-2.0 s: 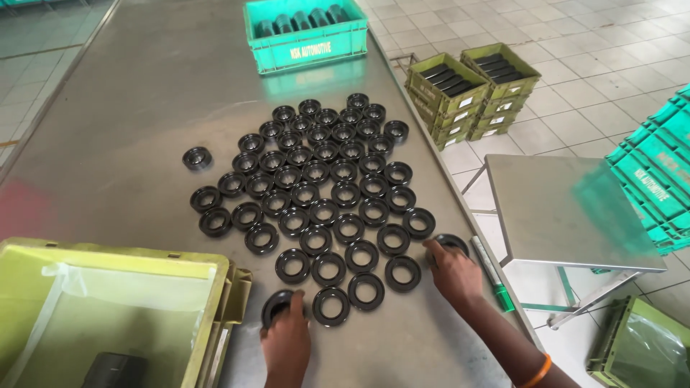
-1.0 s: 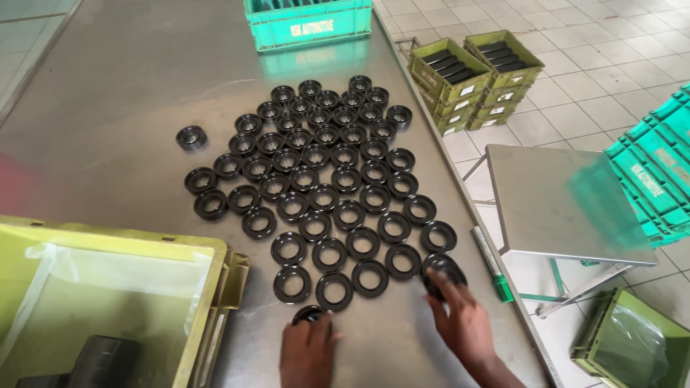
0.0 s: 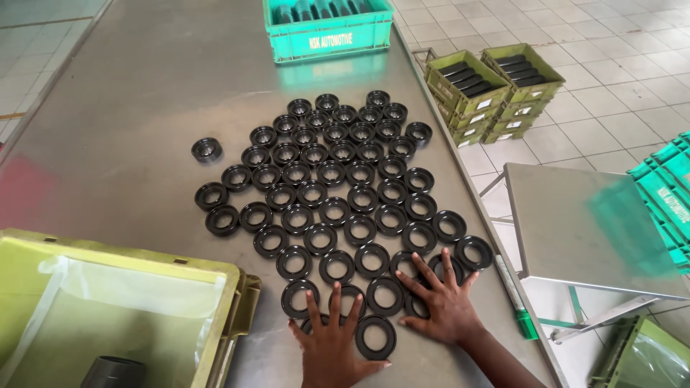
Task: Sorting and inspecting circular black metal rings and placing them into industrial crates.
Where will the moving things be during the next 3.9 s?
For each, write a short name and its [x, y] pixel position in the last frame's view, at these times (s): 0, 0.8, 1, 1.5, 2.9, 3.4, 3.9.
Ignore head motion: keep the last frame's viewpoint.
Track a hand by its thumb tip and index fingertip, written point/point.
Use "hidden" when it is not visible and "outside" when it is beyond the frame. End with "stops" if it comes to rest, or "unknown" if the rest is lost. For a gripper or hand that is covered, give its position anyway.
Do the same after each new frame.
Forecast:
stack of black metal rings: [114, 373] [114, 373] [114, 373] [139, 381] [442, 350] [490, 318] [491, 279]
left hand: [387, 367]/[358, 292] outside/[49, 355] outside/[66, 351] outside/[106, 365] unknown
right hand: [398, 324]/[399, 274] [312, 335]/[304, 312] outside/[128, 364] outside/[119, 345] [418, 368]/[419, 325] [461, 332]/[476, 295] [475, 291]/[487, 264]

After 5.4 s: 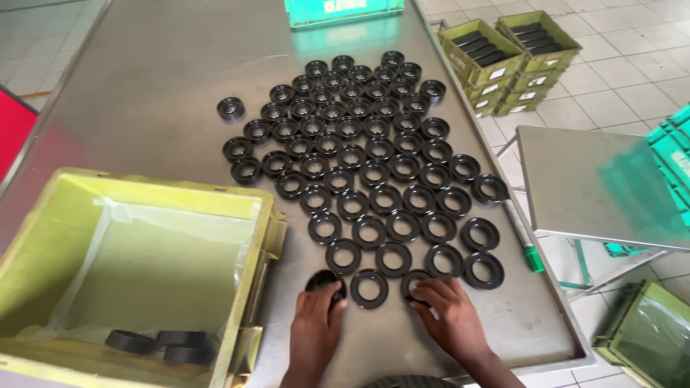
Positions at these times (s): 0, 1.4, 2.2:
black metal ring: [130, 342] [131, 341] [191, 186]
stack of black metal rings: [187, 346] [182, 347] [236, 251]
left hand: [343, 305]/[338, 286] [153, 349]/[145, 343] [203, 205]/[206, 207]
right hand: [414, 308]/[414, 293] [175, 360]/[168, 343] [228, 275]/[223, 234]

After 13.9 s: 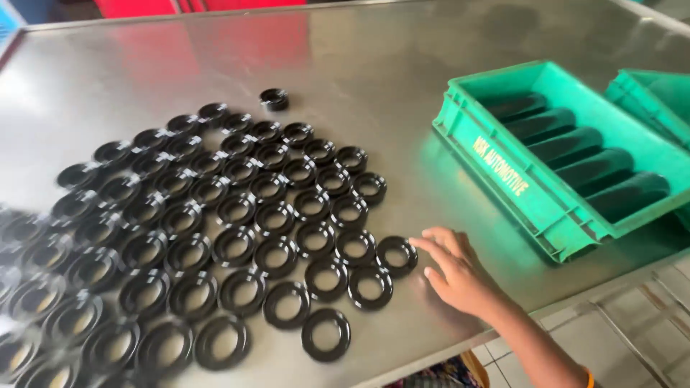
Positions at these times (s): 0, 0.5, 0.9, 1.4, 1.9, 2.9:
black metal ring: [396, 255] [396, 255] [396, 255] [407, 242] [354, 238] [355, 243]

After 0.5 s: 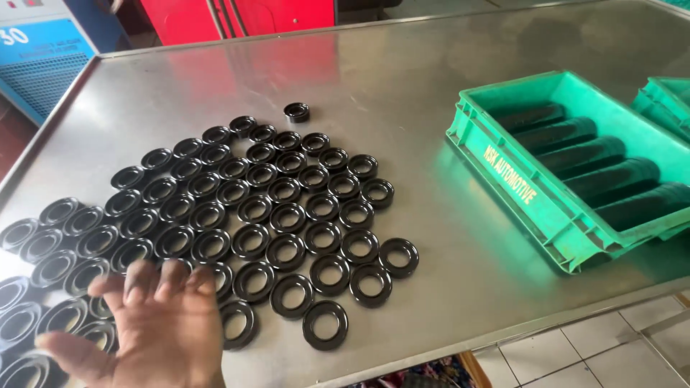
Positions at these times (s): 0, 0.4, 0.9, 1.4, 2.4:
black metal ring: [398, 258] [398, 258] [403, 248] [349, 242] [350, 247]
left hand: outside/[67, 363] [350, 226]/[348, 223] [408, 256]/[403, 250] [355, 255]/[355, 246] [355, 250]/[354, 241]

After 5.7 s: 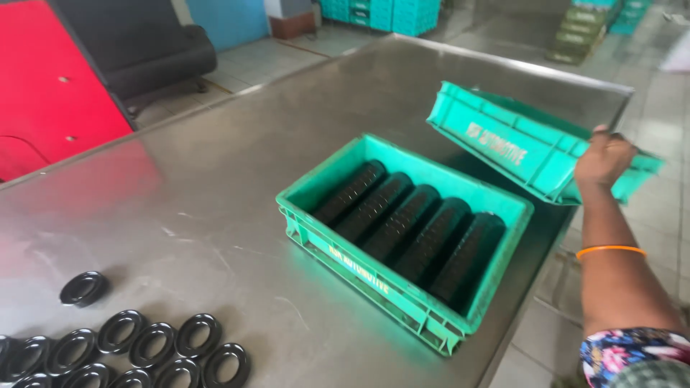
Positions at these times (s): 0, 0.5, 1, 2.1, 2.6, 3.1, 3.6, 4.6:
empty green plastic crate: [539, 143] [457, 137] [392, 213] [245, 303] stops
black metal ring: hidden hidden outside outside outside outside outside [316, 319]
right hand: [601, 128]/[593, 144] [485, 166]/[480, 177] [441, 265]/[455, 269] outside outside outside outside [278, 346]/[269, 340]

